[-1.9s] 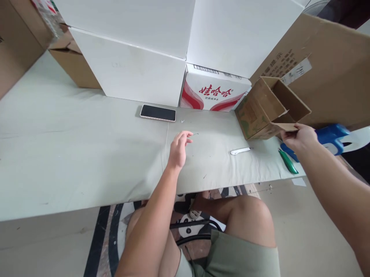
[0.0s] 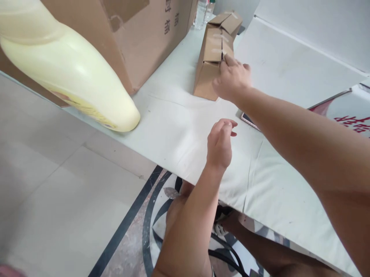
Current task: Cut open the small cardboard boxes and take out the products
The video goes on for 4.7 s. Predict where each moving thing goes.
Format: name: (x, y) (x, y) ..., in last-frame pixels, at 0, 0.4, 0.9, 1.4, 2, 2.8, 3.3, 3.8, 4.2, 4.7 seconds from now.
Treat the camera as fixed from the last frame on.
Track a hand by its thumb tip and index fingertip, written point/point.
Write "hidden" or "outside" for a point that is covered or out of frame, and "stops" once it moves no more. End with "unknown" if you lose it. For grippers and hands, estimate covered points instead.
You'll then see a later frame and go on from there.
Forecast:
long taped cardboard box: (211, 62) (274, 157) outside outside outside outside outside outside outside outside
white utility knife: (366, 220) (366, 220) (361, 217) outside outside outside outside outside outside outside
left hand: (227, 121)/(236, 129) (234, 126)/(226, 119) (294, 147)/(289, 145) (311, 166)/(305, 167) (322, 168)/(304, 170) (327, 183)/(307, 184) (335, 185)/(307, 185) (334, 185)/(308, 185) (334, 185)/(306, 185) (348, 190)/(304, 184)
right hand: (215, 80)/(213, 71) (305, 175)/(305, 164) (347, 217)/(342, 209) (361, 226)/(369, 212) outside outside unknown

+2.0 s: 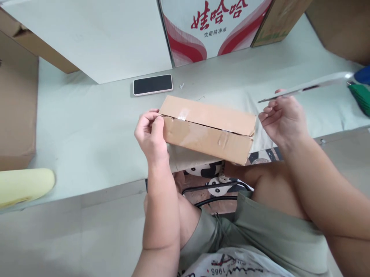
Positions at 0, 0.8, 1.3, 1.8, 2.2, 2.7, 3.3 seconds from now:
long taped cardboard box: (208, 129) (202, 143) (170, 133) (177, 142) (179, 142) (184, 140) (183, 141)
white utility knife: (309, 86) (256, 110) (246, 120) (235, 129) (226, 137) stops
left hand: (161, 114)/(159, 123) (178, 120)/(166, 134) (182, 118)/(169, 133) stops
right hand: (270, 102)/(276, 97) (282, 90)/(261, 101) unknown

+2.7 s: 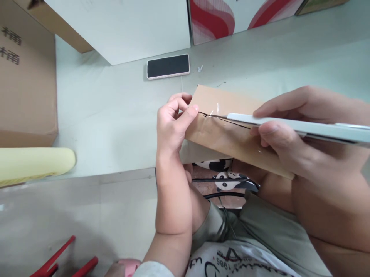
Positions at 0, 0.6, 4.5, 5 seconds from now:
long taped cardboard box: (234, 131) (234, 131) (275, 125) (231, 128)
teal and white product box: hidden hidden (258, 133) (229, 135)
white utility knife: (295, 127) (294, 129) (308, 84) (308, 84)
left hand: (202, 103)/(184, 121) (201, 102)/(184, 121) (250, 137)/(244, 120) (222, 149)/(231, 116)

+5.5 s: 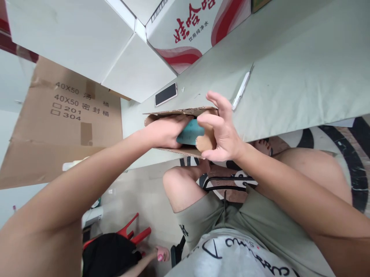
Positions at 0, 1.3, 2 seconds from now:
long taped cardboard box: (185, 132) (195, 89) (167, 119)
teal and white product box: (188, 132) (115, 108) (164, 182)
left hand: (186, 143)/(195, 123) (116, 135)/(83, 108) (157, 195)/(153, 200)
right hand: (189, 159)/(187, 121) (197, 126)/(214, 79) (197, 211)/(175, 170)

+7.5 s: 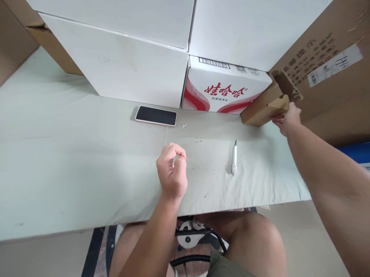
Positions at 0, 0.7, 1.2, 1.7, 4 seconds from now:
long taped cardboard box: (271, 100) (160, 140) stops
small taped cardboard box: (55, 48) (55, 48) (55, 48) (43, 48) (242, 211)
left hand: (180, 159)/(182, 167) (97, 177)/(95, 189) (72, 153)/(70, 158) (60, 153)/(64, 156) (208, 181)/(201, 175)
right hand: (290, 106)/(283, 109) (190, 99)/(186, 104) unknown

